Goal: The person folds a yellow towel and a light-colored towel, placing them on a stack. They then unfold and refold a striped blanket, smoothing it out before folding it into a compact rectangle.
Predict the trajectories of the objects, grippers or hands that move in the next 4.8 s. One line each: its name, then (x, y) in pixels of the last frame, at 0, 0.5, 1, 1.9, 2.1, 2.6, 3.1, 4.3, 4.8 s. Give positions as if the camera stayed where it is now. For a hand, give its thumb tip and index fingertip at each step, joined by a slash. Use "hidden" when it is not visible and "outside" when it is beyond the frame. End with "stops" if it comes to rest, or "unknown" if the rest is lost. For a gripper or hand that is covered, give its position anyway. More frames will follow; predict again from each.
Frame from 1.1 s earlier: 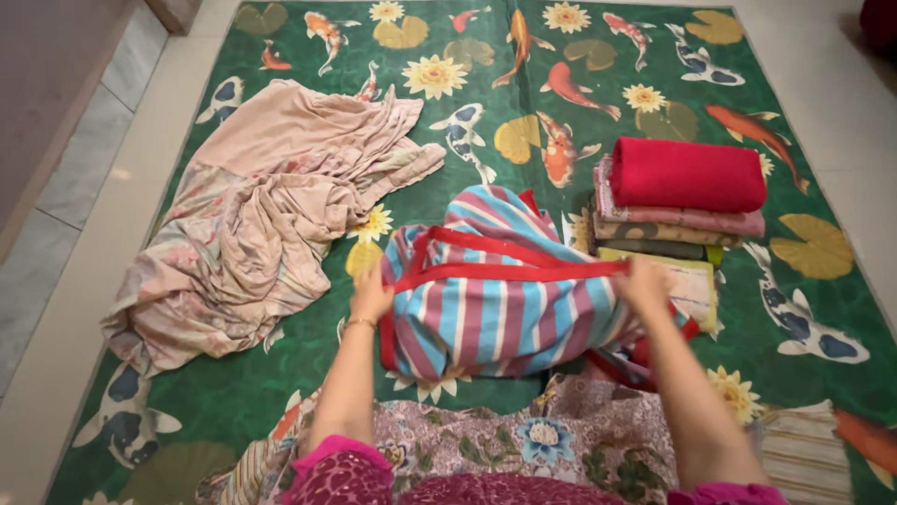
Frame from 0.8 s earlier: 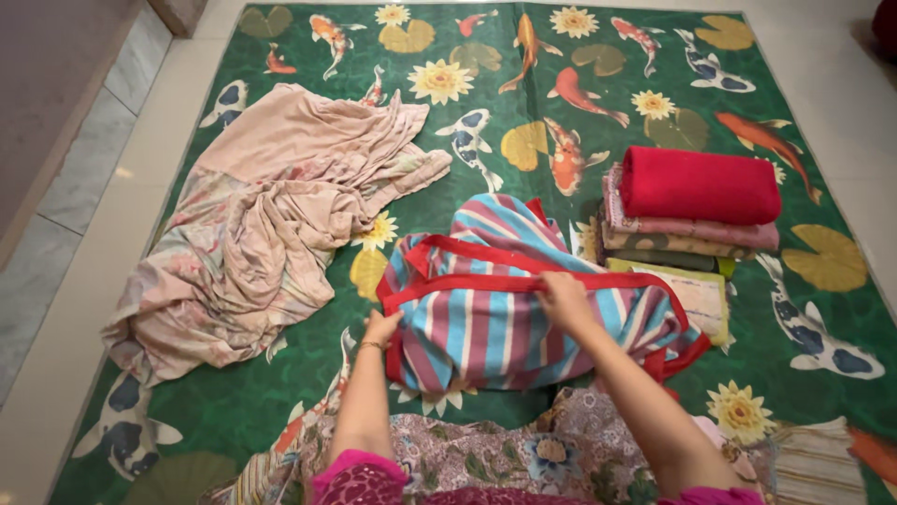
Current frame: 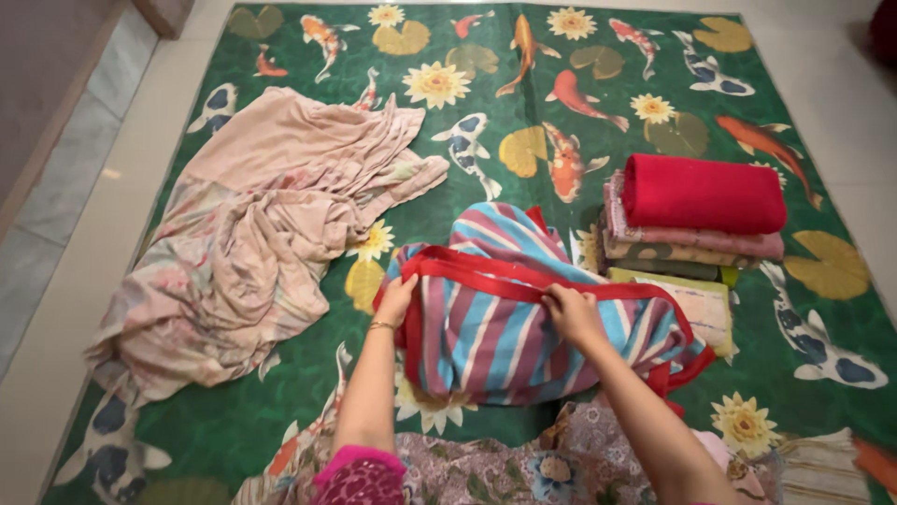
striped blanket with red trim: (516, 317) (504, 321) (476, 328) (484, 335) (474, 295) (474, 292) (455, 333) (483, 309) (435, 121)
left hand: (418, 270)/(425, 267) (353, 257)/(352, 253) (282, 309)/(271, 301) (237, 270)/(245, 266) (150, 176)/(146, 159) (142, 243)/(116, 245) (351, 345)/(335, 313) (280, 313)/(278, 307) (7, 113)/outside
right hand: (544, 299)/(547, 298) (551, 319)/(555, 297) (563, 326)/(572, 315) (604, 344)/(600, 334) (729, 231)/(733, 231) (809, 219)/(816, 214) (626, 315)/(620, 301) (693, 256)/(695, 241) unknown

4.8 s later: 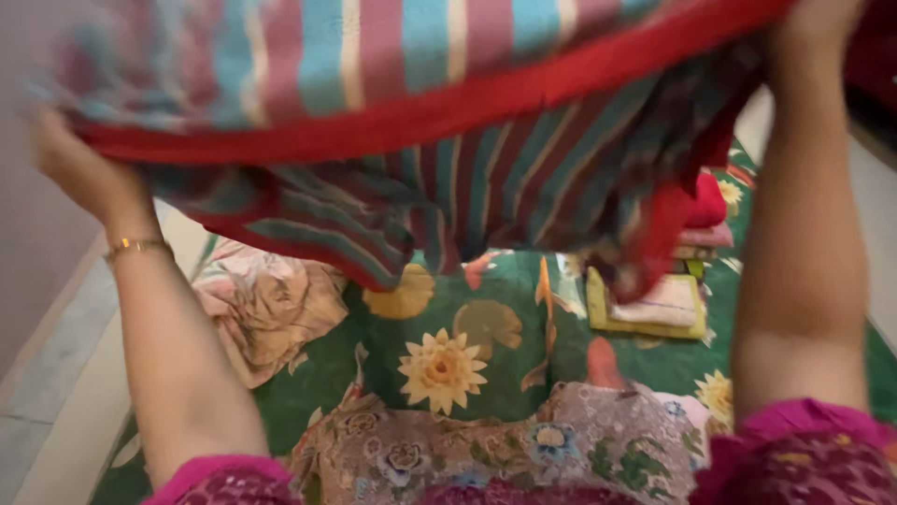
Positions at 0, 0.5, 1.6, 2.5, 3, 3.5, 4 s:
striped blanket with red trim: (435, 126) (411, 181) (420, 195) (414, 241) (410, 250) (390, 254) (390, 238)
left hand: (121, 123)/(99, 133) (112, 172)/(99, 161) (183, 289)/(180, 286) (422, 305)/(412, 284) (532, 298)/(528, 281) (537, 265)/(538, 259) (475, 298)/(476, 302)

